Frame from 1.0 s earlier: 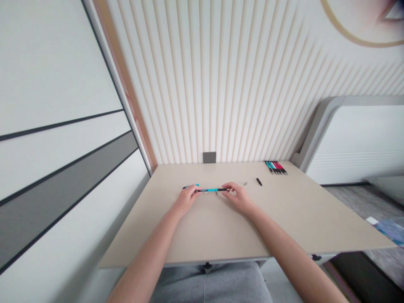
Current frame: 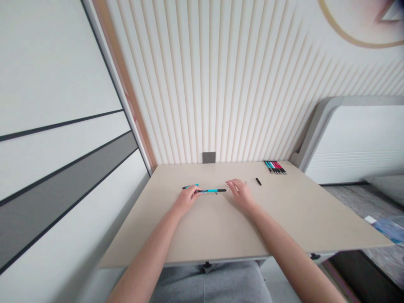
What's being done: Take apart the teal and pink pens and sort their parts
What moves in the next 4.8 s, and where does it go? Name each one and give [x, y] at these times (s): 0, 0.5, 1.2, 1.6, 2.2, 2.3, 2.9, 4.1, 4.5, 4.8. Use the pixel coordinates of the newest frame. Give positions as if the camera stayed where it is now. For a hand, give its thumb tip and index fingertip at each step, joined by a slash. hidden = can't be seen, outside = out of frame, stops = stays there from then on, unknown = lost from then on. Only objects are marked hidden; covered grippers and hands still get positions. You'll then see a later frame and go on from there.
silver pen tip: [243, 184] [243, 183] [226, 186] [226, 188] [226, 190] [226, 189] [227, 190] hidden hidden hidden
left hand: [201, 193]/[202, 192] [199, 192]/[201, 191] [199, 191]/[200, 190] [200, 193]/[201, 192] [200, 192]/[201, 191] [200, 192]/[201, 191] [201, 193]/[201, 191] [210, 193]/[202, 175] stops
right hand: [231, 184]/[226, 186] [245, 184]/[242, 184] [228, 187]/[227, 187] [226, 188]/[226, 191] [228, 186]/[227, 195] [228, 186]/[226, 192] [228, 189]/[229, 198] [213, 207]/[214, 209] stops

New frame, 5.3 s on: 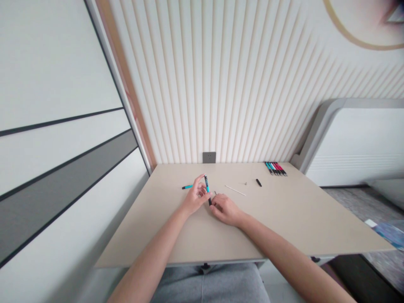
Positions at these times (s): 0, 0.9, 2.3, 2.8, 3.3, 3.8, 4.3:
teal pen with black grip: [208, 190] [202, 186] [264, 167] stops
left hand: [211, 194]/[205, 176] [202, 186]/[199, 180] [198, 188]/[200, 189] stops
right hand: [213, 208]/[213, 210] [217, 196]/[216, 198] [269, 174]/[271, 177] [273, 173]/[276, 177] stops

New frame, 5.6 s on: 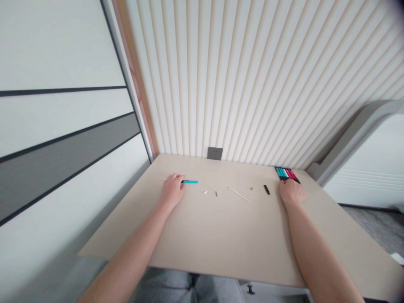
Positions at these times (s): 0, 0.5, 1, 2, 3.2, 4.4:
teal pen barrel with clip: [189, 182] [191, 183] [194, 185] [204, 190] [203, 187] [204, 191]
small white pen plunger: [205, 192] [205, 192] [204, 192] [213, 187] hidden hidden
white ink refill: [239, 194] [239, 194] [239, 194] [239, 194] [238, 195] [230, 187]
left hand: [184, 183]/[186, 177] [186, 184]/[189, 183] [189, 186]/[192, 185] [198, 194]/[202, 192] [199, 191]/[202, 189] [200, 192]/[203, 192]
right hand: [282, 181]/[285, 185] [274, 177]/[273, 175] [206, 194]/[203, 195] [212, 187]/[212, 188] [222, 189]/[219, 189] [232, 182]/[230, 176]

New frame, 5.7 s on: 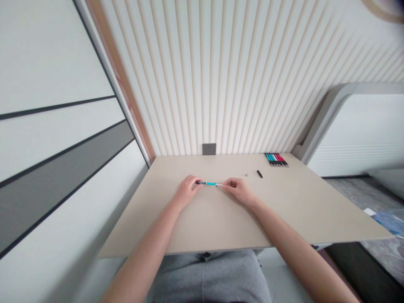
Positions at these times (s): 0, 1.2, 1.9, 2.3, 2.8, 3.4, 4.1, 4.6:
small metal spring: [217, 186] [217, 186] [217, 186] [217, 186] [217, 186] [215, 185] [226, 177] [225, 179]
right hand: [223, 186]/[224, 188] [226, 182]/[227, 187] [234, 178]/[230, 178] [251, 172]/[247, 170] [245, 174]/[242, 172] [216, 186]/[215, 186] [231, 178]/[228, 180] [228, 180]/[226, 181]

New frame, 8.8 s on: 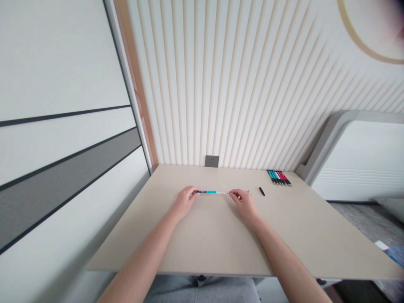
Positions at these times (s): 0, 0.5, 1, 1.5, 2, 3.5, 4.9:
black pen grip: [262, 191] [262, 191] [262, 191] [260, 190] [232, 192] [237, 187] [236, 190]
right hand: [232, 194]/[229, 195] [228, 197]/[226, 200] [238, 187]/[234, 188] [258, 187]/[259, 184] [233, 194]/[230, 193] [237, 187]/[236, 185] [237, 190]/[239, 189]

